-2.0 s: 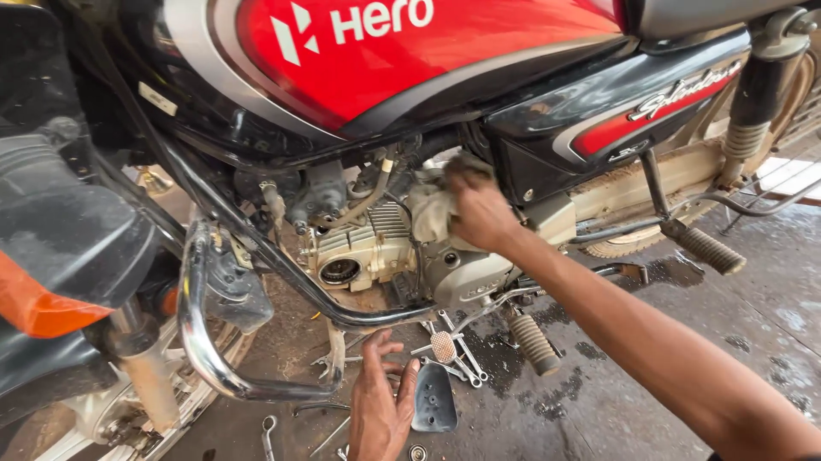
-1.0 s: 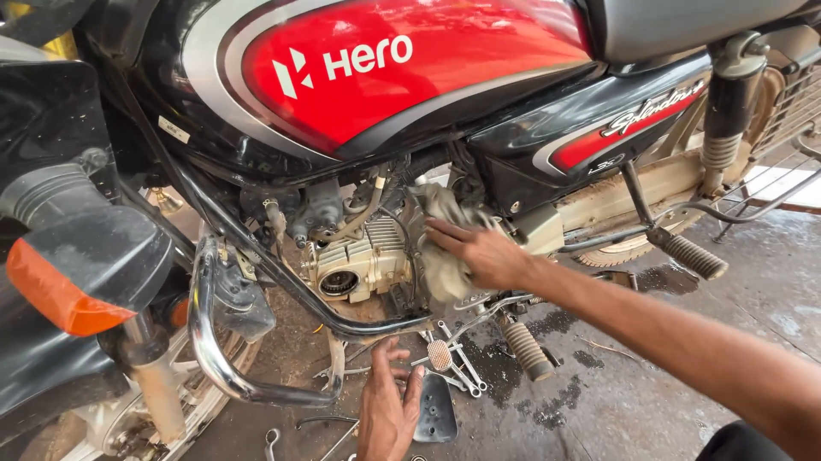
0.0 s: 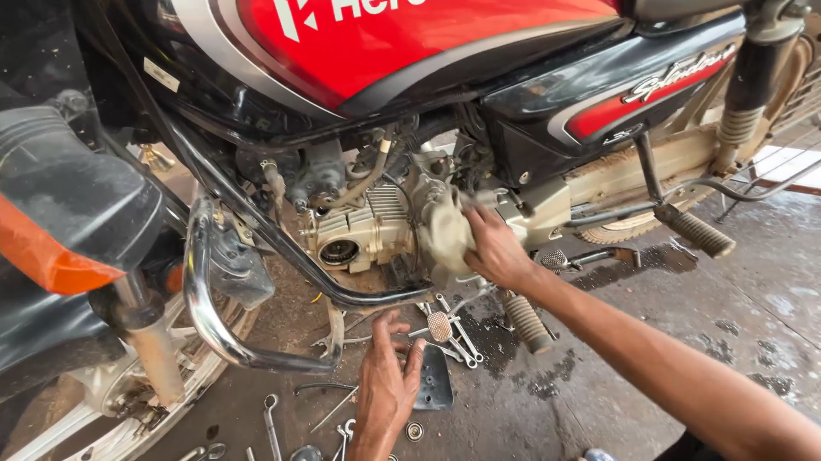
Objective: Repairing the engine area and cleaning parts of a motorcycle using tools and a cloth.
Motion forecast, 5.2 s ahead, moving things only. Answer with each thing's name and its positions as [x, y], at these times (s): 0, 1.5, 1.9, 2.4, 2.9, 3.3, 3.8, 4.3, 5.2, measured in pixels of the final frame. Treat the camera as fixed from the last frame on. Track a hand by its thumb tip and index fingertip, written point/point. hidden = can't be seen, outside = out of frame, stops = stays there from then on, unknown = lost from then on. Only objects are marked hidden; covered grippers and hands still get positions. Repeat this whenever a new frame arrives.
beige cleaning cloth: [445, 236] [487, 294] [512, 335] [525, 314] [520, 306] [525, 310] [527, 313] [523, 314] [525, 321]
left hand: [424, 342]/[395, 307] [485, 336]/[459, 313] [468, 320]/[484, 328] [523, 332]/[504, 303] [499, 322]/[489, 305] [508, 326]/[495, 301] [521, 333]/[502, 306] [521, 338]/[509, 309] [523, 346]/[512, 327]
right hand: [473, 256]/[465, 209] [490, 257]/[492, 254] [528, 226]/[518, 224] [501, 211]/[510, 193] [457, 227]/[488, 178] [476, 222]/[496, 190] [474, 232]/[501, 187] [463, 241]/[489, 188] [471, 233]/[489, 184]

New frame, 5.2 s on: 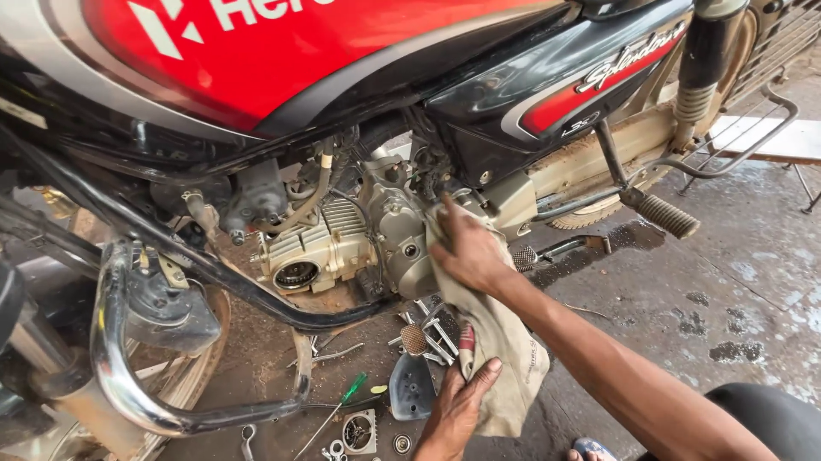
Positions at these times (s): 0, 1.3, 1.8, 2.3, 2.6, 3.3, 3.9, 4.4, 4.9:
beige cleaning cloth: [498, 333] [477, 323] [491, 338] [464, 331] [438, 352] [525, 243] [467, 219] [443, 254] [498, 252]
left hand: [497, 362]/[486, 339] [466, 349]/[450, 328] [465, 351]/[448, 320] [430, 335]/[426, 311] [430, 349]/[416, 326] [452, 371]/[414, 324] [429, 357]/[398, 323] [381, 358]/[348, 329] [372, 369]/[340, 338]
right hand: [435, 245]/[449, 191] [409, 241]/[437, 191] [451, 269]/[444, 216] [470, 358]/[447, 306] [474, 349]/[461, 333] [548, 223]/[518, 222] [437, 248]/[447, 214] [437, 301]/[410, 279] [515, 279]/[507, 272]

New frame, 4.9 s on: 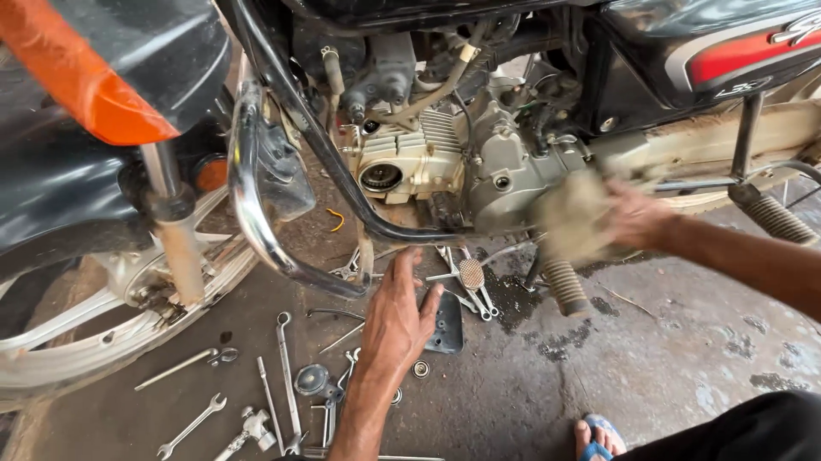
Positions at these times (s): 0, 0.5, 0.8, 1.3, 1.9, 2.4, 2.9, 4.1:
beige cleaning cloth: [575, 218] [479, 198] [478, 227] [492, 238] [337, 157] [398, 243] [449, 256] [511, 352]
left hand: [437, 286]/[414, 248] [429, 285]/[404, 249] [422, 289]/[397, 252] [441, 319]/[422, 290] [431, 334]/[419, 310] [434, 333]/[421, 309] [432, 336]/[418, 311] [516, 339]/[509, 310]
right hand: [586, 249]/[578, 241] [475, 232]/[463, 215] [490, 256]/[461, 246] [489, 227]/[466, 196] [347, 183]/[320, 134] [417, 276]/[417, 258] [460, 258]/[454, 247] [533, 311]/[524, 282]

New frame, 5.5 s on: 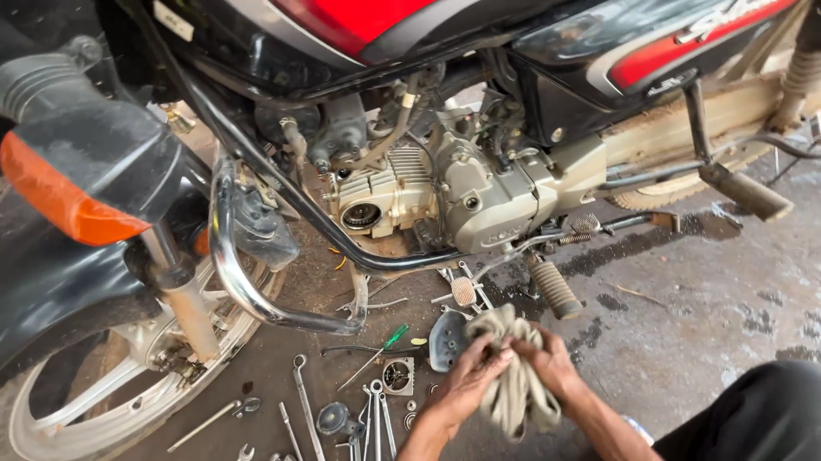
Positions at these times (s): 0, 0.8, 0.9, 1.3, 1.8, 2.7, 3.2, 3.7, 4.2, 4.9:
beige cleaning cloth: [511, 371] outside stops
round metal spring retainer: [410, 420] [410, 420] [410, 420] [410, 420] [410, 420] [410, 420] [410, 420] [410, 420] [410, 420] [397, 405]
T-handle socket wrench: hidden outside outside outside outside [400, 443] stops
left hand: [497, 346]/[495, 337] [331, 331]/[344, 296] [310, 322]/[308, 305] [287, 323]/[263, 314] [286, 331]/[267, 329] [284, 332]/[262, 330] stops
right hand: [508, 342]/[512, 323] [478, 452]/[478, 433] [473, 450]/[475, 434] outside outside/[425, 460] [451, 444]/[459, 437] [457, 375]/[462, 377] [426, 394]/[421, 376] [417, 387]/[414, 375] [415, 421]/[398, 395]

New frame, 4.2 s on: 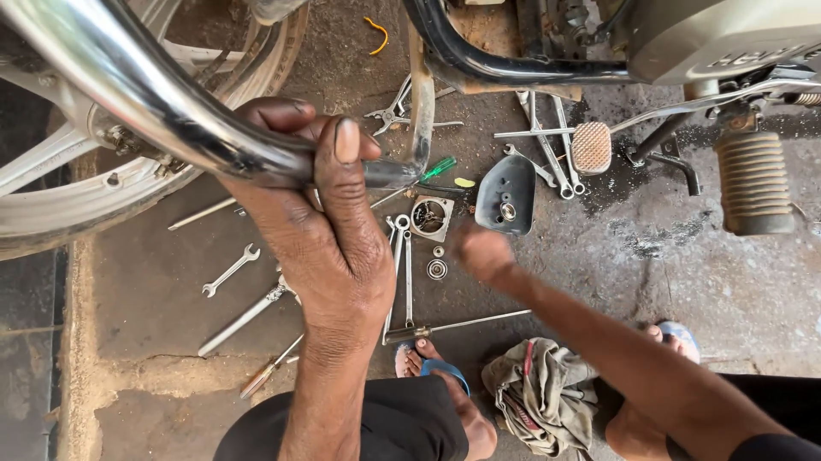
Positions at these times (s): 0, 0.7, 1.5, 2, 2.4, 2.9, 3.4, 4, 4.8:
dark grey parts tray: [505, 195] [505, 195] [505, 195] [505, 195] [506, 189] [508, 190] [500, 220] stops
round metal spring retainer: [507, 211] [507, 211] [507, 211] [510, 208] [512, 206] [507, 224] [503, 240] stops
round metal spring retainer: [437, 269] [440, 263] hidden hidden [522, 186] [521, 192] [510, 221] stops
left hand: [347, 141]/[293, 123] [338, 131]/[299, 127] [335, 122]/[296, 120] [330, 116]/[292, 118] [334, 119]/[302, 118] [344, 128]/[303, 111] [348, 125]/[298, 107] [344, 126]/[292, 105] [342, 133]/[297, 116]
right hand: [462, 248]/[462, 233] [449, 282]/[438, 249] [458, 273]/[448, 245] [496, 204]/[513, 173] [504, 247]/[497, 225] [509, 239]/[501, 215] [471, 269]/[468, 245] [465, 260]/[442, 235] [457, 222]/[464, 217]

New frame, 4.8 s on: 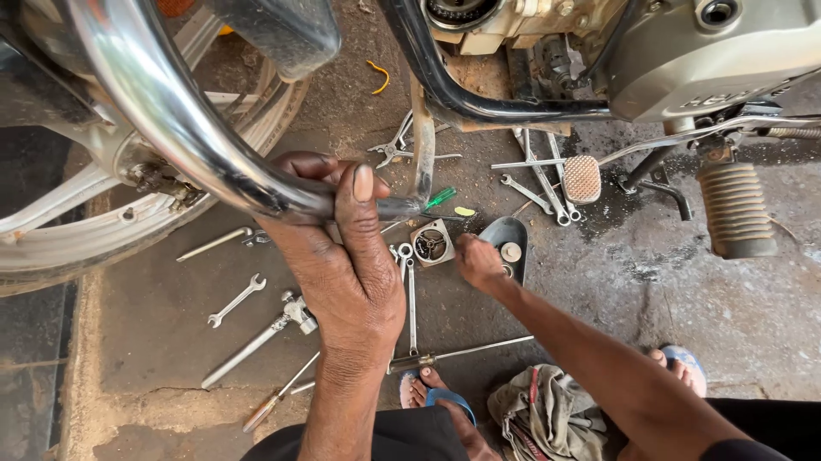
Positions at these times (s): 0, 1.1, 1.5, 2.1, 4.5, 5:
dark grey parts tray: [505, 246] [505, 246] [505, 246] [535, 260] hidden hidden
square metal cover holding bolts: [432, 243] [478, 249] [520, 254] [540, 256] hidden hidden
left hand: [358, 184]/[318, 170] [366, 176]/[326, 159] [370, 171]/[331, 156] [396, 171]/[353, 138] unknown
right hand: [457, 252]/[464, 247] [488, 256]/[489, 258] [528, 263]/[528, 262] [561, 282]/[557, 274] [576, 268]/[581, 252] [528, 392]/[532, 380]

